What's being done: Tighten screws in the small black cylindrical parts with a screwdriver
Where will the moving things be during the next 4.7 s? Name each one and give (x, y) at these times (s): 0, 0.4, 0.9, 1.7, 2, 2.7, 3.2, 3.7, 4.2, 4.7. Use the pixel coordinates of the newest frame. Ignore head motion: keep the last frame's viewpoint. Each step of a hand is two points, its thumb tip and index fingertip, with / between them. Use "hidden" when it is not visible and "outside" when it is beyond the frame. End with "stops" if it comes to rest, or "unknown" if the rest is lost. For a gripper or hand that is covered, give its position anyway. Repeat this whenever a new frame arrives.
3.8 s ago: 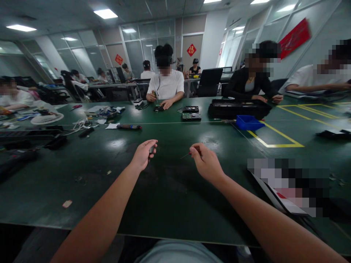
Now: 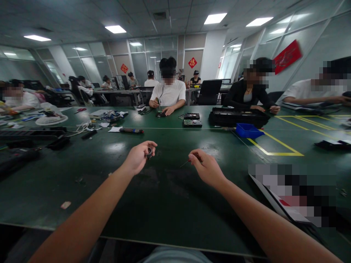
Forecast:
small black cylindrical part with silver rim: (149, 151) (177, 164) (172, 160) stops
small thin screwdriver: (188, 160) (188, 158) (192, 153) (191, 155) (188, 157) stops
left hand: (149, 154)/(156, 147) (180, 171)/(183, 158) (176, 165)/(179, 155) stops
right hand: (190, 155)/(189, 158) (191, 155)/(189, 157) (199, 149)/(196, 150) (194, 151)/(193, 153) (190, 157)/(190, 157) (195, 152)/(189, 151) (199, 146)/(195, 152) (196, 150)/(193, 153) (195, 151)/(192, 153) (192, 155)/(189, 156)

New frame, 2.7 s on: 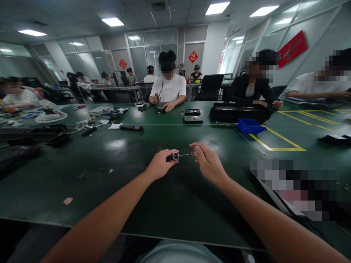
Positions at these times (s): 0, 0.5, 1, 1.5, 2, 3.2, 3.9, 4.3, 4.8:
right hand: (196, 148)/(190, 147) (200, 142)/(196, 148) (196, 146)/(193, 149) (196, 147)/(193, 149) (193, 151)/(189, 152) (195, 148)/(194, 146) (200, 142)/(197, 147) (194, 148)/(192, 150) (193, 151)/(190, 151)

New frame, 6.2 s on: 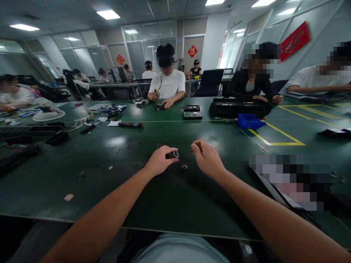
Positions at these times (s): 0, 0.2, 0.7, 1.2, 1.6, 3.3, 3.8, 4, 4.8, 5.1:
small black cylindrical part with silver rim: (173, 155) (171, 149) (178, 162) (168, 156) (158, 150) (28, 165) (32, 163) (54, 158) (131, 141) (159, 144)
left hand: (177, 159)/(178, 150) (176, 153)/(176, 145) (184, 164)/(185, 161) (186, 170)/(185, 165) (163, 144)/(164, 147) (35, 162)/(32, 157) (37, 163)/(36, 156) unknown

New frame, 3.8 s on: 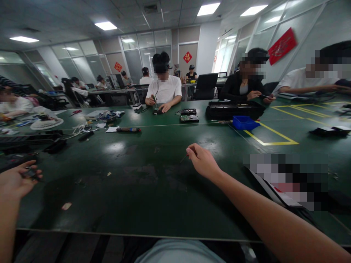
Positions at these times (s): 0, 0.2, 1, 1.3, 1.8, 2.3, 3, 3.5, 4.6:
small black cylindrical part with silver rim: (31, 172) (52, 167) (129, 146) (156, 148) (168, 156) stops

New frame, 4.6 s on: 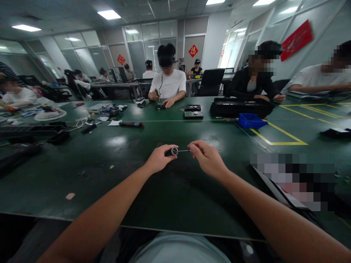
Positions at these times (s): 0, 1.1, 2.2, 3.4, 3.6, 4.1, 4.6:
right hand: (192, 146)/(188, 149) (191, 147)/(189, 145) (198, 137)/(195, 142) (190, 145)/(192, 150) (190, 147)/(190, 149) (193, 144)/(189, 148) (195, 143)/(193, 141)

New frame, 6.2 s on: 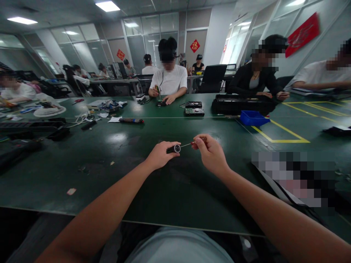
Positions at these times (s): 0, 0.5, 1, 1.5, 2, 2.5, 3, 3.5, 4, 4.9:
right hand: (196, 138)/(194, 141) (194, 143)/(190, 144) (195, 141)/(190, 141) (200, 134)/(196, 139) (200, 135)/(196, 139) (193, 140)/(194, 144) (195, 141)/(191, 142) (197, 139)/(195, 138) (203, 132)/(199, 139) (195, 140)/(193, 141)

